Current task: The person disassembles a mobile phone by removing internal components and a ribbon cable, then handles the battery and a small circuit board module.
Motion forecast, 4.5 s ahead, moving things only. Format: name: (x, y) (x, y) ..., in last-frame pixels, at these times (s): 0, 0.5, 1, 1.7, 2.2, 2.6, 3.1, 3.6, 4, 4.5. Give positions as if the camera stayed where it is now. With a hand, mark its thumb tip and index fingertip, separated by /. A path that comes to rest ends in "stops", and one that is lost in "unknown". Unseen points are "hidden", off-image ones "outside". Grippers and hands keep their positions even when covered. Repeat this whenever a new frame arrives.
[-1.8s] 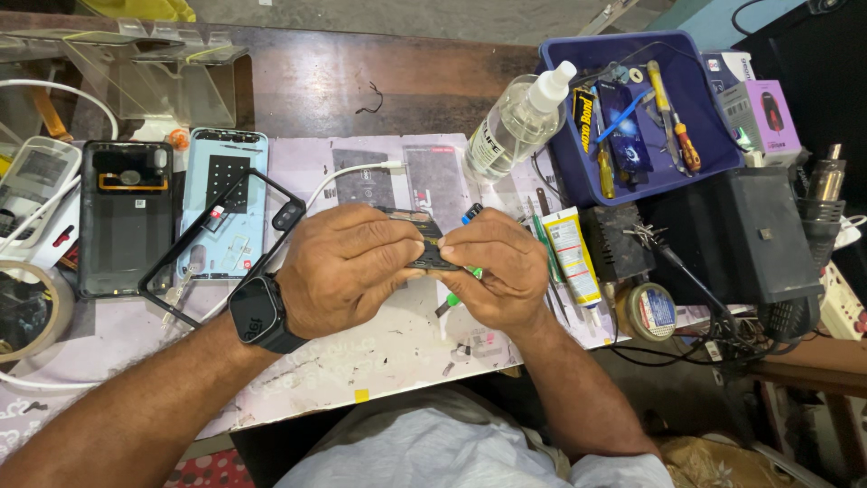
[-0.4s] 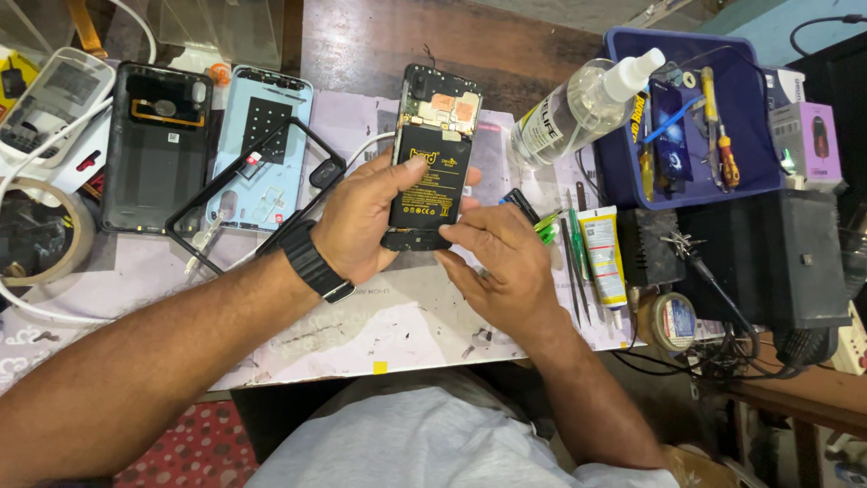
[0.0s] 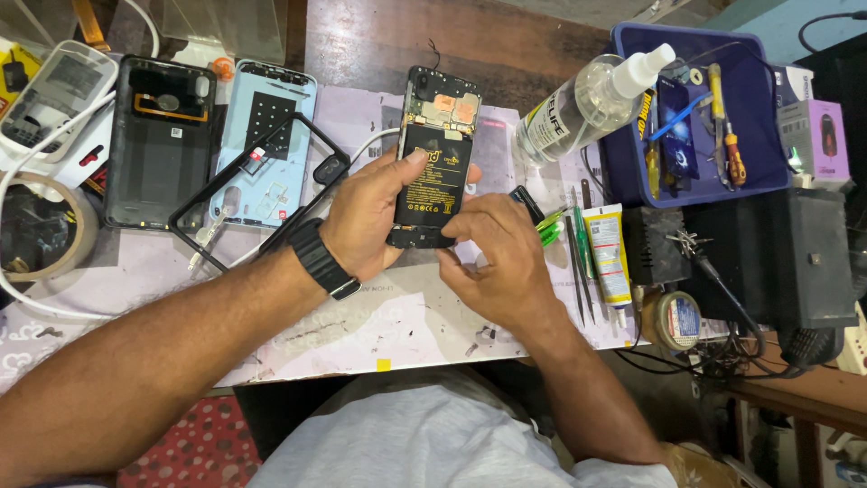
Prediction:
opened smartphone with exposed black and yellow battery: (436, 157) (435, 154) (444, 153) (445, 154) (434, 184) (442, 205) (442, 195) stops
small black phone speaker module: (423, 237) (425, 237) (543, 213) (561, 230) (551, 224) (565, 251) (536, 236) (491, 193) (484, 182) (478, 175)
left hand: (415, 150)/(454, 154) (414, 142)/(456, 150) (420, 137)/(468, 143) (424, 140)/(470, 143) (432, 189)/(437, 185) (441, 204)/(403, 176) (486, 230)/(479, 250) (455, 197)/(442, 209) (446, 198)/(442, 200) (447, 191)/(441, 196)
right hand: (442, 252)/(452, 232) (445, 248)/(452, 239) (542, 253)/(521, 217) (564, 266)/(537, 235) (562, 259)/(531, 237) (563, 282)/(542, 251) (510, 258)/(523, 222) (493, 214)/(512, 183) (483, 189)/(479, 195) (471, 185)/(470, 190)

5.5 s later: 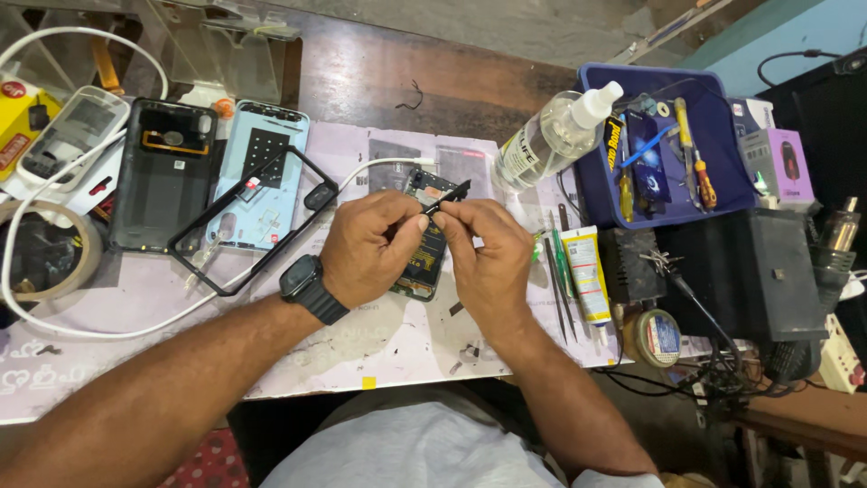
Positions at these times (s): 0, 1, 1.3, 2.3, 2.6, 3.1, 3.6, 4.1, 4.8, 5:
small black phone speaker module: (446, 199) (156, 149) (154, 155) (232, 183) (222, 182) (154, 166) (180, 181) (207, 188) stops
left hand: (421, 220)/(419, 218) (135, 147)/(148, 161) (125, 154)/(134, 166) (223, 199)/(221, 197) (214, 199)/(212, 197) (139, 181)/(142, 183) (167, 198)/(164, 194) (203, 204)/(199, 204) (197, 203)/(194, 204) (192, 198)/(188, 202)
right hand: (440, 217)/(445, 205) (168, 140)/(171, 128) (158, 145)/(151, 139) (252, 192)/(250, 180) (238, 187)/(241, 183) (182, 172)/(183, 164) (204, 178)/(211, 168) (224, 193)/(230, 189) stops

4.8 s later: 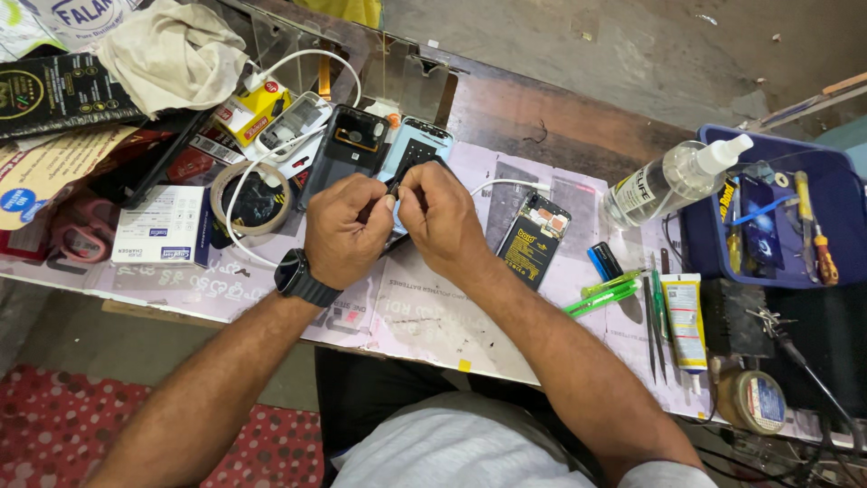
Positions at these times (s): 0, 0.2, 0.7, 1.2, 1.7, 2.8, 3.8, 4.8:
small black phone speaker module: (392, 195) (392, 192) (386, 181) (401, 172) (406, 181) (407, 184) (399, 179) (406, 187)
left hand: (388, 198)/(385, 198) (384, 193)/(380, 196) (374, 182)/(370, 187) (378, 187)/(376, 190) (384, 192)/(381, 195) (394, 206)/(391, 202) (383, 192)/(382, 191) (395, 204)/(394, 201)
right hand: (403, 193)/(410, 192) (405, 193)/(412, 192) (419, 220)/(418, 220) (426, 217)/(431, 208) (408, 199)/(413, 189) (411, 202)/(417, 194) (407, 192)/(411, 183) (410, 199)/(420, 196)

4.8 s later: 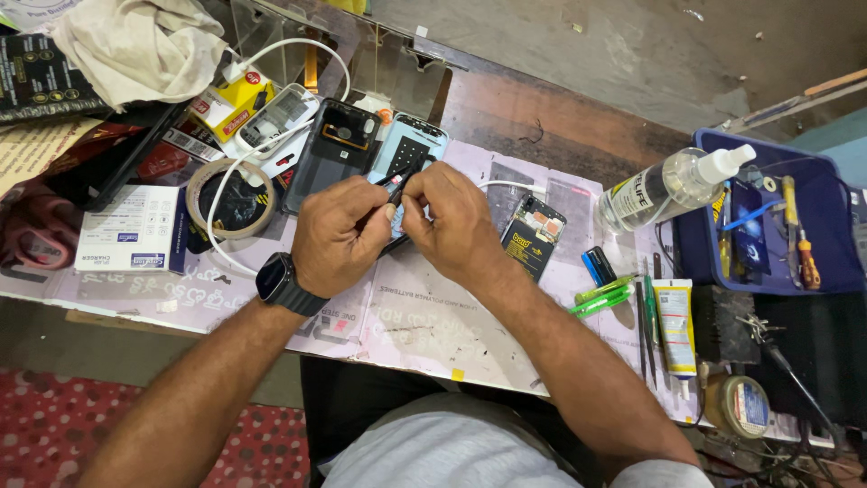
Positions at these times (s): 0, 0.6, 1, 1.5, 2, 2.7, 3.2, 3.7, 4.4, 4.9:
opened smartphone with exposed black and yellow battery: (531, 243) (531, 243) (531, 243) (531, 243) (531, 243) (531, 243) (551, 274) (557, 272) (544, 245) (556, 235)
small black phone speaker module: (400, 190) (394, 170) (415, 180) (415, 181) (424, 196) (556, 222) (638, 278) (634, 282) (594, 292) (540, 286)
left hand: (388, 207)/(387, 204) (368, 188)/(371, 196) (381, 196)/(390, 204) (376, 193)/(385, 203) (389, 207)/(393, 215) (484, 260)/(476, 227) (551, 288)/(515, 237) (552, 292)/(516, 243) (541, 228)/(542, 230) (545, 216)/(566, 212)
right hand: (403, 202)/(414, 199) (406, 220)/(407, 220) (425, 186)/(422, 191) (426, 186)/(423, 199) (415, 224)/(411, 186) (542, 248)/(551, 207) (639, 301)/(630, 262) (638, 305)/(623, 266) (590, 316)/(595, 291) (553, 303)/(560, 283)

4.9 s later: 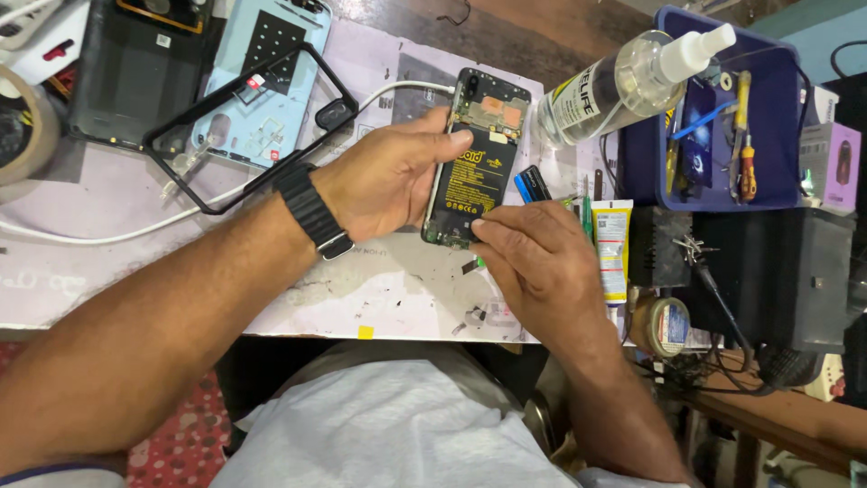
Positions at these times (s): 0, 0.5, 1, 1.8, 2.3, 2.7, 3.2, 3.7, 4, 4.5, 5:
opened smartphone with exposed black and yellow battery: (475, 161) (470, 163) (485, 147) (484, 141) (484, 142) (483, 141) (485, 128) (485, 120) (492, 121) (506, 110) (507, 107)
small black phone speaker module: (457, 230) (456, 221) (457, 223) (457, 221) (457, 222) (457, 222) (466, 215) (465, 211) (474, 213) (489, 217) (493, 216)
left hand: (462, 133)/(492, 123) (459, 159)/(478, 143) (456, 188)/(499, 126) (442, 207)/(497, 115) (445, 203)/(500, 113) (444, 207)/(497, 111) (450, 207)/(495, 102) (447, 201)/(489, 99) (472, 211)/(489, 102) (477, 211)/(490, 124) (479, 211)/(490, 112)
right hand: (474, 250)/(480, 227) (480, 246)/(485, 227) (482, 248)/(484, 234) (491, 243)/(484, 225) (487, 240)/(486, 227) (486, 240)/(481, 225) (491, 239)/(513, 210) (484, 214)/(497, 192) (493, 216)/(501, 194) (484, 250)/(507, 180) (498, 230)/(511, 178)

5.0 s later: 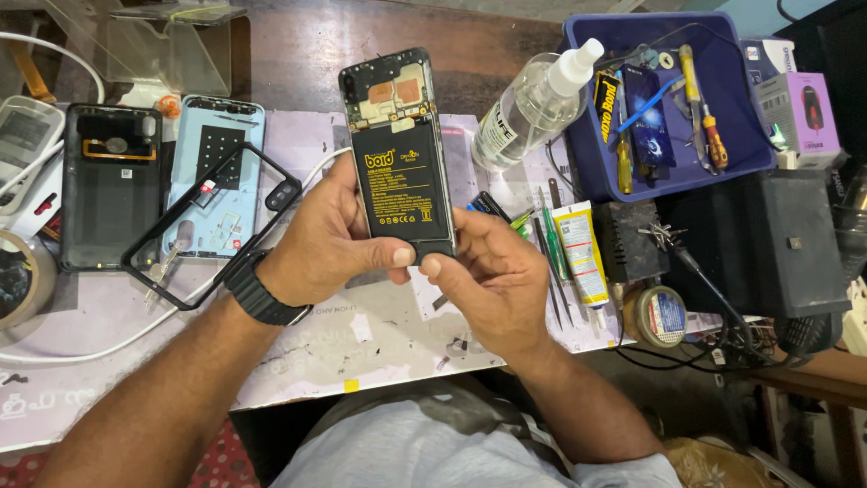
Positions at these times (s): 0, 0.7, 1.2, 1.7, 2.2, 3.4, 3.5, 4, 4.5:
opened smartphone with exposed black and yellow battery: (400, 159) (396, 157) (396, 157) (416, 154) (416, 154) (387, 218) (387, 216) (381, 223) (386, 226)
small black phone speaker module: (425, 251) (428, 248) (425, 245) (431, 237) (425, 236) (447, 251) (447, 248) (436, 256) (432, 262)
left hand: (408, 251)/(402, 161) (412, 247)/(401, 155) (416, 245)/(397, 152) (405, 239)/(406, 153) (397, 226)/(413, 165) (418, 254)/(425, 248) (416, 256)/(423, 246) (419, 261)/(424, 250) (416, 266)/(426, 253)
right hand: (432, 263)/(434, 213) (435, 258)/(436, 218) (439, 243)/(436, 220) (459, 227)/(450, 215) (459, 223)/(451, 213) (474, 235)/(456, 237) (475, 239)/(460, 220) (437, 265)/(449, 250) (439, 266)/(443, 255)

